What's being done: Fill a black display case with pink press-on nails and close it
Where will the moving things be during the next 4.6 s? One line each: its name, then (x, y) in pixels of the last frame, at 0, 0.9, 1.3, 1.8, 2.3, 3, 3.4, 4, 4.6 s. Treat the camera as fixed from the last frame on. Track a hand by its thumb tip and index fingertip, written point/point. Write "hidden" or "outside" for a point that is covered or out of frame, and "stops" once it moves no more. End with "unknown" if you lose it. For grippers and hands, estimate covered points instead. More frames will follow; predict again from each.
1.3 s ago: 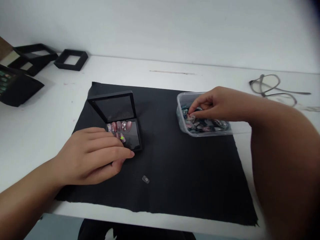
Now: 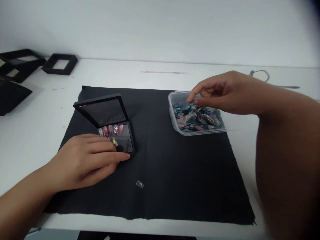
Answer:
glossy pink press-on nail: hidden hidden (188, 113) (190, 104) (188, 110) (188, 107) (188, 106) (164, 120) (115, 158)
left hand: (114, 160)/(128, 156) (116, 161)/(129, 156) (116, 160)/(130, 155) (115, 155)/(127, 153) (114, 155)/(122, 154) (115, 159)/(123, 159) (115, 160)/(125, 159) (116, 153)/(120, 142) (112, 167)/(108, 156)
right hand: (195, 101)/(190, 103) (180, 121)/(182, 118) (184, 117)/(188, 113) (185, 111)/(194, 109) (185, 117)/(193, 117) (183, 112)/(188, 115) (184, 110)/(191, 117) (164, 127)/(165, 128) (109, 166)/(112, 169)

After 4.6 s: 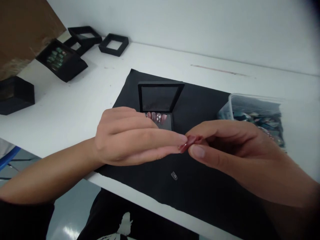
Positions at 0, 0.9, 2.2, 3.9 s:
glossy pink press-on nail: (190, 142) (175, 151) (172, 143) (164, 155)
left hand: (179, 150)/(181, 138) (165, 150)/(167, 152) (159, 136)/(162, 146) (153, 145)/(151, 156)
right hand: (185, 148)/(186, 151) (178, 153)/(176, 157) (171, 136)/(160, 128) (165, 127)/(161, 123)

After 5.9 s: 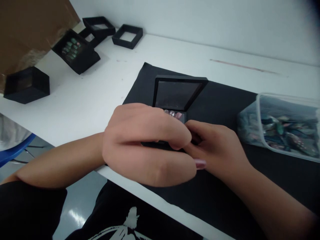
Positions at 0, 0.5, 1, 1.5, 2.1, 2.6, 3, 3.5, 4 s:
glossy pink press-on nail: hidden hidden (204, 165) (202, 162) (199, 158) (202, 173) (203, 189) (197, 152) (194, 129)
right hand: (176, 132)/(188, 143) (178, 131)/(174, 127) (184, 130)/(179, 125) (200, 151)/(184, 145) (197, 150)/(188, 152) (202, 187)/(182, 163) (204, 215)/(188, 178) (191, 180)/(188, 151) (189, 138)/(192, 122)

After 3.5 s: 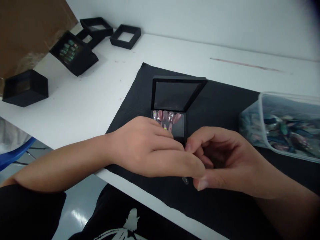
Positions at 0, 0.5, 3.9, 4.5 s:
glossy pink press-on nail: (197, 155) (193, 131) (175, 129) (175, 128)
left hand: (187, 160)/(182, 164) (186, 167)/(183, 171) (218, 205)/(187, 182) (200, 202)/(178, 171)
right hand: (190, 185)/(188, 154) (189, 140)/(192, 124) (180, 131)/(180, 126) (176, 134)/(177, 125)

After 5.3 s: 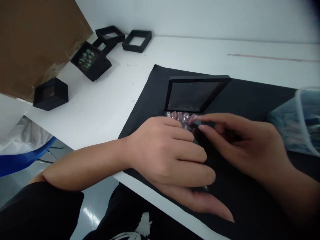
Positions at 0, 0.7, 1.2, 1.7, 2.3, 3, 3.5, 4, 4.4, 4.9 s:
black hinged display case: (187, 111) (187, 111) (187, 111) (187, 111) (187, 111) (187, 111) (187, 112) (188, 113) (188, 113) (192, 132)
left hand: (231, 222)/(198, 172) (221, 207)/(193, 168) unknown
right hand: (201, 130)/(196, 121) (195, 135)/(194, 126) (201, 126)/(194, 113) (208, 130)/(191, 118) (214, 122)/(197, 115) (210, 120)/(198, 118) (211, 122)/(198, 125) (208, 124)/(196, 121) (208, 126)/(199, 126) (241, 111)/(236, 132)

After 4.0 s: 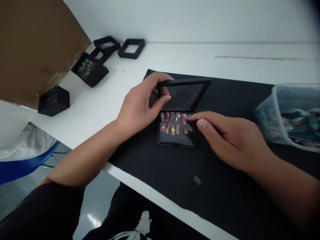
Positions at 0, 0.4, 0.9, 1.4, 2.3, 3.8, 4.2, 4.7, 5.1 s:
black hinged display case: (179, 112) (179, 113) (184, 130) (188, 141) (184, 140) (131, 89) (132, 87) (131, 86) (124, 68)
left hand: (163, 98)/(171, 81) (166, 98)/(170, 86) (162, 122)/(178, 120) (172, 152)/(200, 133) (189, 165)/(193, 120) (137, 97)/(134, 90) (142, 94)/(139, 88) (140, 94)/(138, 92) (131, 76)/(128, 71)
right hand: (197, 121)/(188, 119) (197, 123)/(191, 124) (222, 108)/(222, 127) (201, 131)/(205, 136) (192, 133)/(203, 141) (188, 132)/(186, 129) stops

